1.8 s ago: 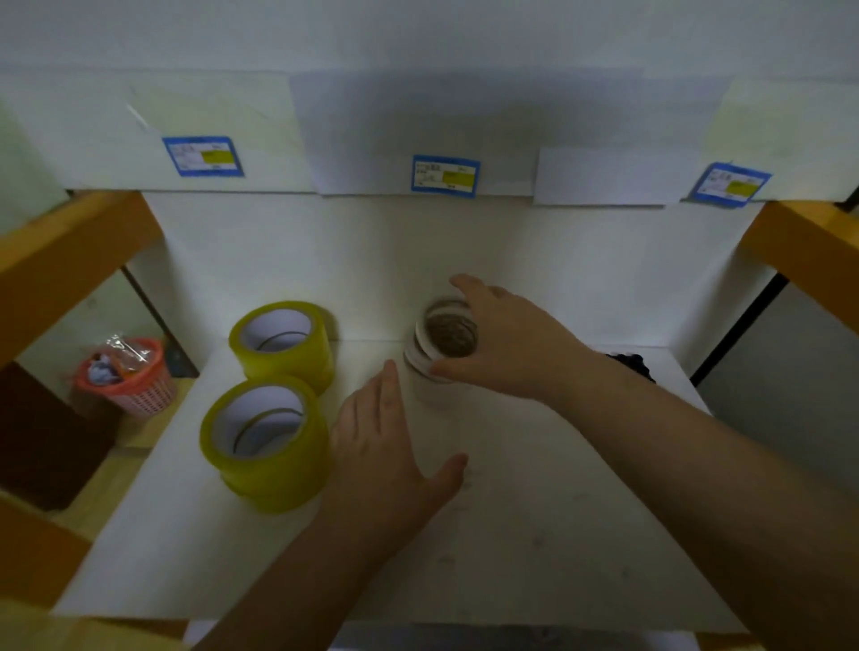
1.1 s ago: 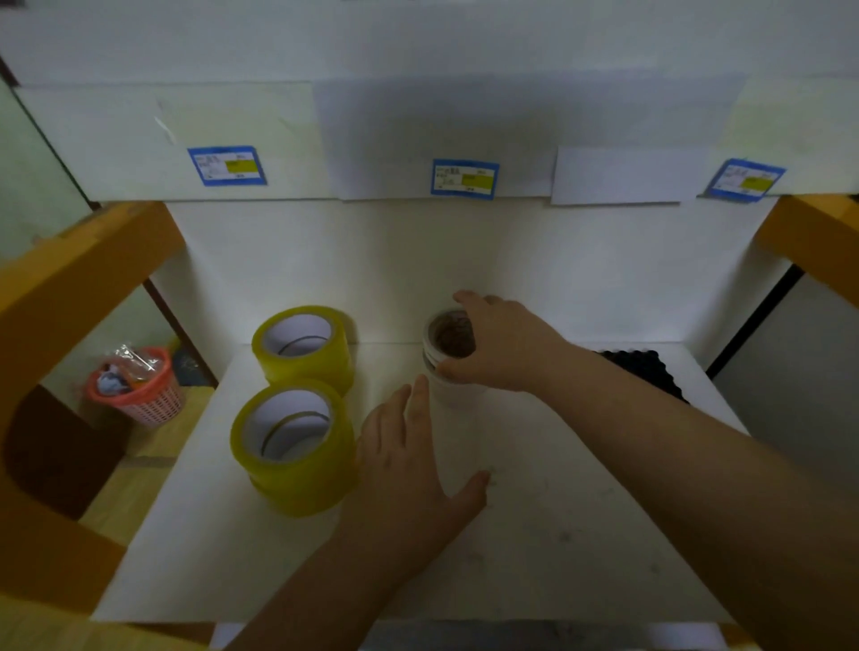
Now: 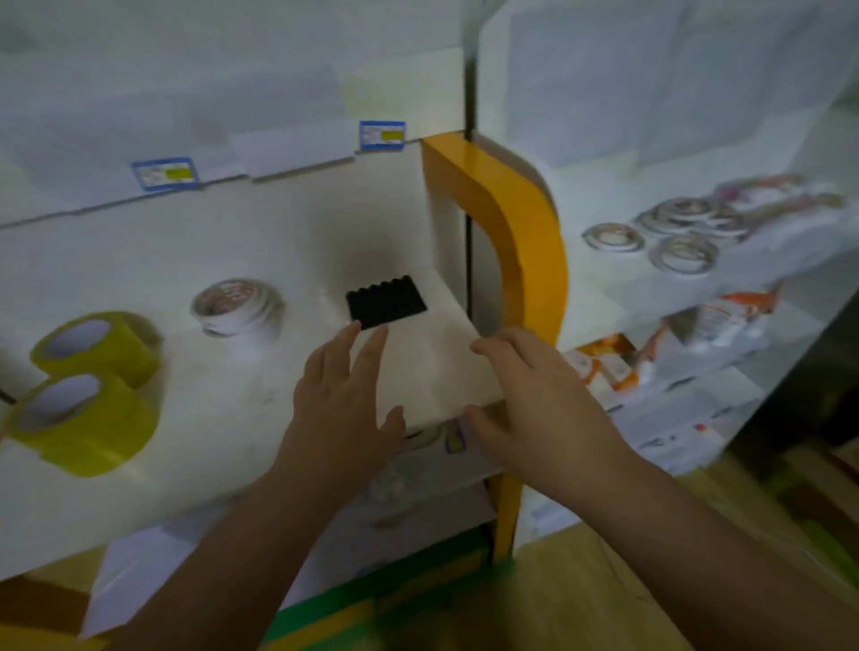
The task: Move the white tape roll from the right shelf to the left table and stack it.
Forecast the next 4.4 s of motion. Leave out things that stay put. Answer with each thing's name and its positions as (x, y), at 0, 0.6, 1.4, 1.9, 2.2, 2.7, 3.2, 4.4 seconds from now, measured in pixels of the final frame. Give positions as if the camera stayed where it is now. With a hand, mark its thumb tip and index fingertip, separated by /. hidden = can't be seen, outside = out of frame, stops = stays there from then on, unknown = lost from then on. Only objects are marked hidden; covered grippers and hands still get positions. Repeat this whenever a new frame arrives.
thin white tape roll: (686, 251) (686, 251) (686, 251) (686, 251) (689, 247) (759, 206) (788, 205) (685, 304)
thin white tape roll: (613, 236) (613, 236) (613, 236) (613, 236) (613, 236) (618, 231) (613, 233) (633, 352)
left hand: (401, 407)/(375, 326) (717, 443)/(693, 334) (710, 277)/(677, 217) (671, 260)/(637, 207) (671, 242)/(632, 199) (666, 221)/(613, 207) (655, 224)/(607, 210) (688, 370)/(630, 295)
right hand: (469, 409)/(472, 347) (821, 432)/(834, 361) (755, 289)/(760, 246) (682, 280)/(668, 235) (688, 266)/(665, 227) (765, 229)/(736, 184) (792, 228)/(763, 183) (699, 354)/(637, 281)

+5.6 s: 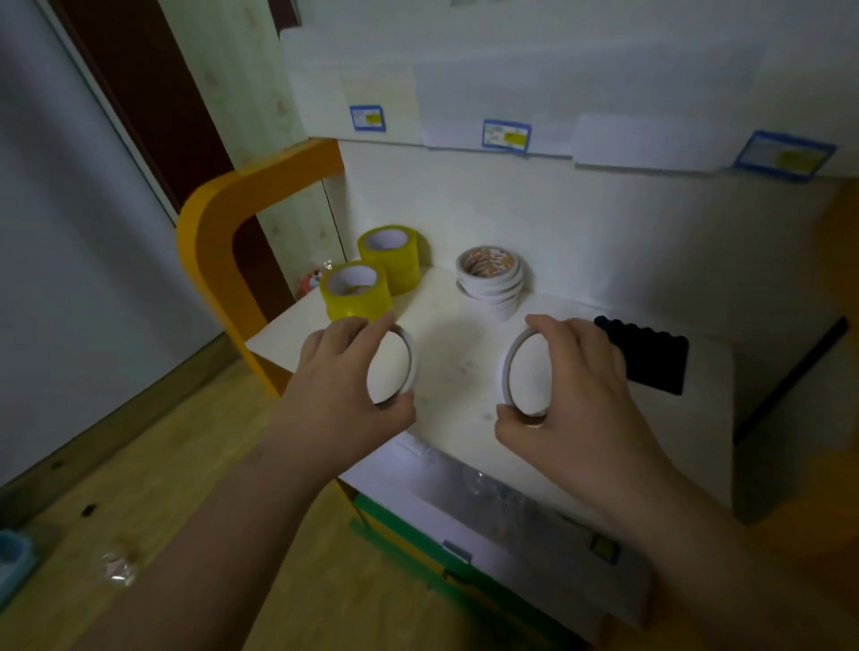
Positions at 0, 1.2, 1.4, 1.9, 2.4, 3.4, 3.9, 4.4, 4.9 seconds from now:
thin white tape roll: (530, 376) (555, 368) (541, 336) (483, 244) (484, 254) stops
thin white tape roll: (389, 366) (496, 259) (485, 254) hidden hidden hidden hidden hidden hidden
left hand: (408, 393)/(386, 314) (508, 279)/(499, 213) (483, 292)/(468, 217) (439, 311)/(439, 239) (437, 293)/(436, 215) (510, 381)/(531, 307) outside/(747, 580) outside outside
right hand: (502, 414)/(525, 321) (512, 381)/(557, 313) (498, 346)/(550, 280) (453, 254)/(492, 202) (452, 269)/(495, 215) (593, 444)/(660, 392) outside unknown

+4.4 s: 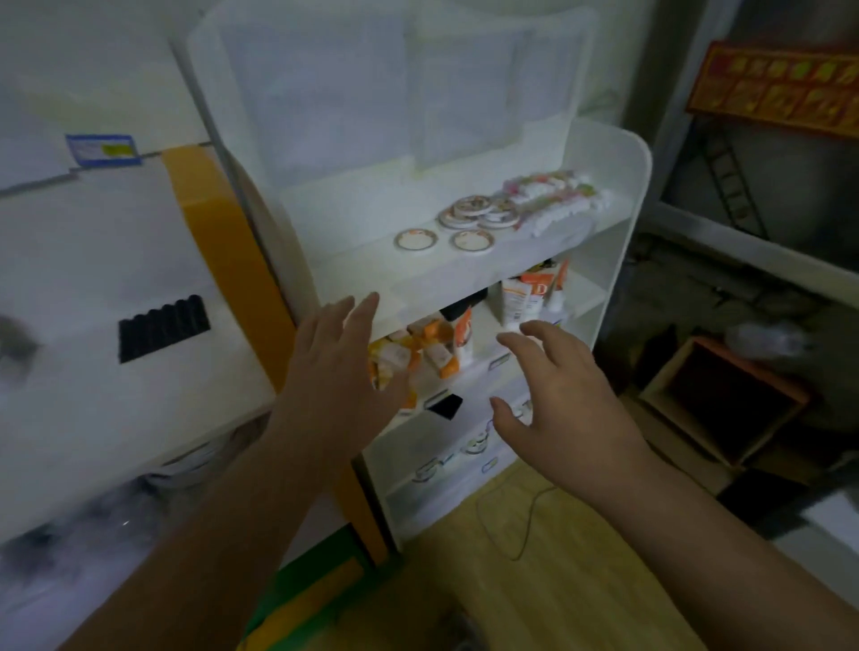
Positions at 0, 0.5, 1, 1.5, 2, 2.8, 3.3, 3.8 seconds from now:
thin white tape roll: (416, 239) (416, 239) (416, 239) (416, 239) (416, 237) (419, 234) (412, 242) (328, 284)
thin white tape roll: (471, 240) (471, 240) (471, 240) (471, 240) (471, 240) (465, 243) (446, 223) (378, 278)
left hand: (407, 365)/(370, 284) (453, 258)/(419, 205) (454, 245)/(422, 206) (446, 238)/(411, 213) (440, 231)/(407, 217) (445, 224)/(408, 208) (439, 237)/(395, 208) (372, 281)/(294, 231)
right hand: (493, 400)/(502, 333) (520, 286)/(525, 237) (507, 262)/(508, 227) (497, 230)/(488, 209) (486, 240)/(469, 212) (479, 255)/(450, 242) (453, 238)/(426, 203) (383, 316)/(340, 253)

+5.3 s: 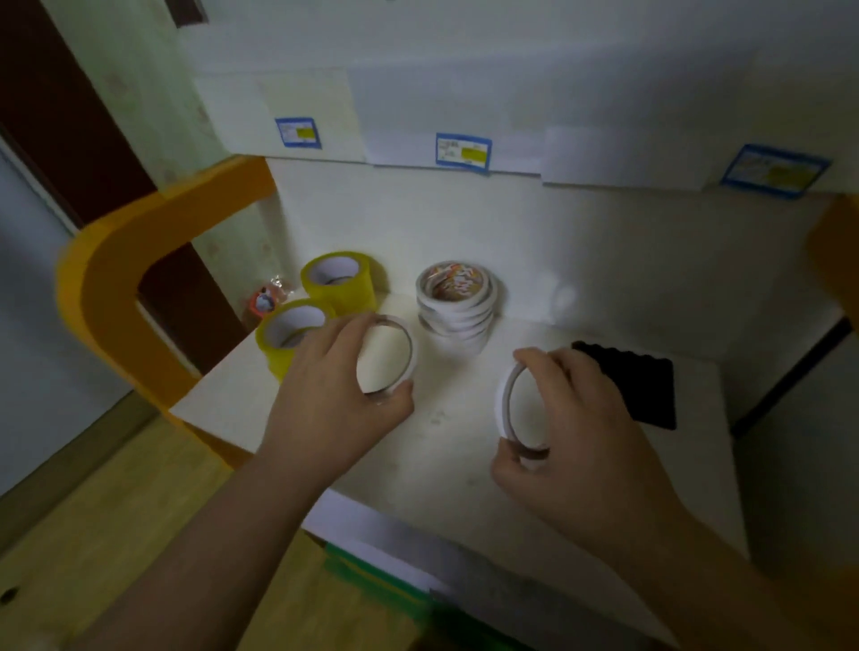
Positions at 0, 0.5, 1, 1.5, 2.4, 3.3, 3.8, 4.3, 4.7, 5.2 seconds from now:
thin white tape roll: (387, 357) (458, 271) (463, 281) (442, 275) hidden hidden hidden hidden hidden hidden
thin white tape roll: (525, 411) (527, 394) (525, 377) (488, 299) (446, 272) stops
left hand: (403, 385)/(377, 323) (470, 292)/(463, 235) (474, 303)/(473, 236) (415, 334)/(399, 250) (375, 336)/(376, 256) (444, 440)/(452, 347) outside unknown
right hand: (505, 453)/(513, 357) (489, 417)/(519, 334) (483, 396)/(519, 321) (451, 320)/(492, 242) (411, 287)/(445, 228) (533, 478)/(589, 412) outside unknown

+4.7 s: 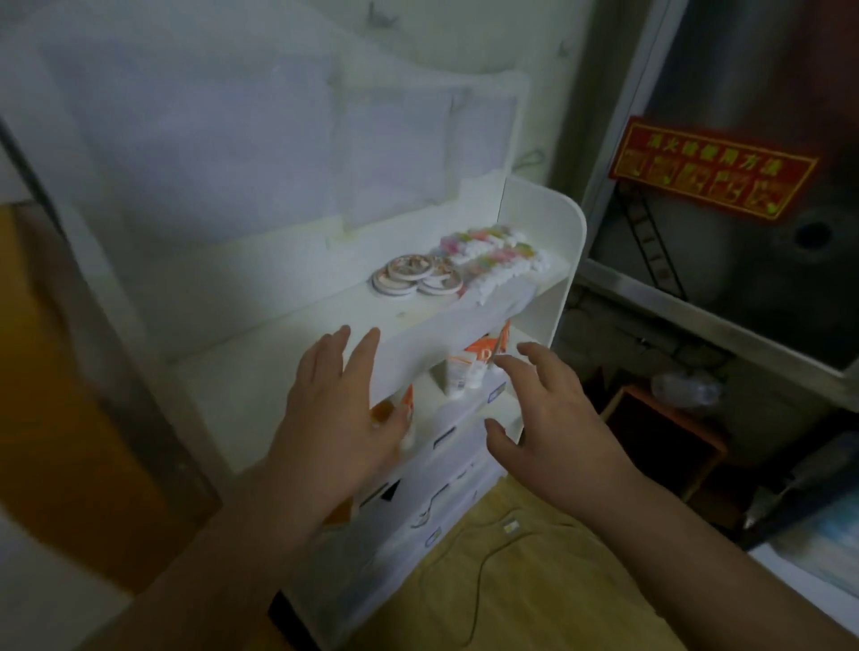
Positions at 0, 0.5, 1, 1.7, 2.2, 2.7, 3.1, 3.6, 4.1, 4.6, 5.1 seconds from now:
thin white tape roll: (411, 267) (411, 267) (411, 267) (423, 244) (489, 254) (485, 254) (401, 274) (313, 392) outside outside outside
thin white tape roll: (440, 282) (440, 282) (440, 282) (440, 282) (446, 276) (425, 279) (365, 315) (299, 442) outside outside outside
left hand: (407, 397)/(371, 321) (399, 339)/(366, 282) (396, 297)/(361, 251) (414, 282)/(374, 237) (472, 285)/(445, 241) (454, 285)/(428, 242) (408, 304)/(353, 274) (363, 429)/(272, 381) outside outside outside
right hand: (485, 421)/(496, 354) (451, 332)/(457, 288) (404, 269)/(412, 237) (424, 256)/(417, 223) (491, 264)/(481, 228) (489, 270)/(472, 231) (411, 293)/(379, 252) (324, 437)/(254, 381) outside outside outside

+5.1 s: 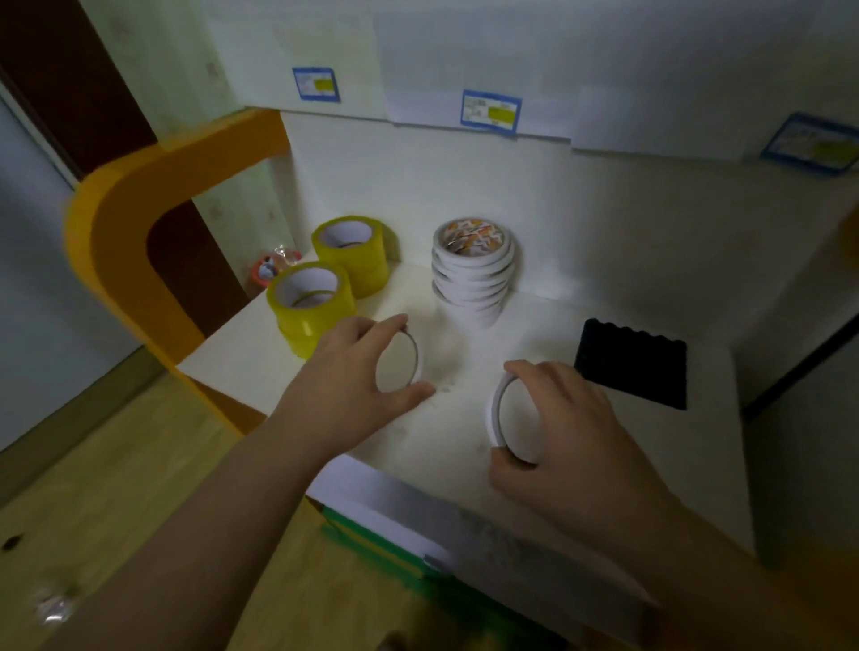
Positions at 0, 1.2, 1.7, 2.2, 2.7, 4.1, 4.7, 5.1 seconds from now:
thin white tape roll: (517, 419) (446, 357) (440, 356) (443, 361) (443, 361) hidden hidden hidden
thin white tape roll: (396, 361) (439, 371) (439, 371) (439, 371) (439, 371) hidden hidden hidden
left hand: (432, 387)/(402, 316) (375, 394)/(402, 334) (368, 399)/(396, 351) (396, 386)/(418, 333) (547, 532)/(569, 418) outside outside outside
right hand: (497, 450)/(502, 356) (417, 379)/(460, 316) (408, 372)/(457, 318) (451, 391)/(498, 339) outside/(728, 579) unknown

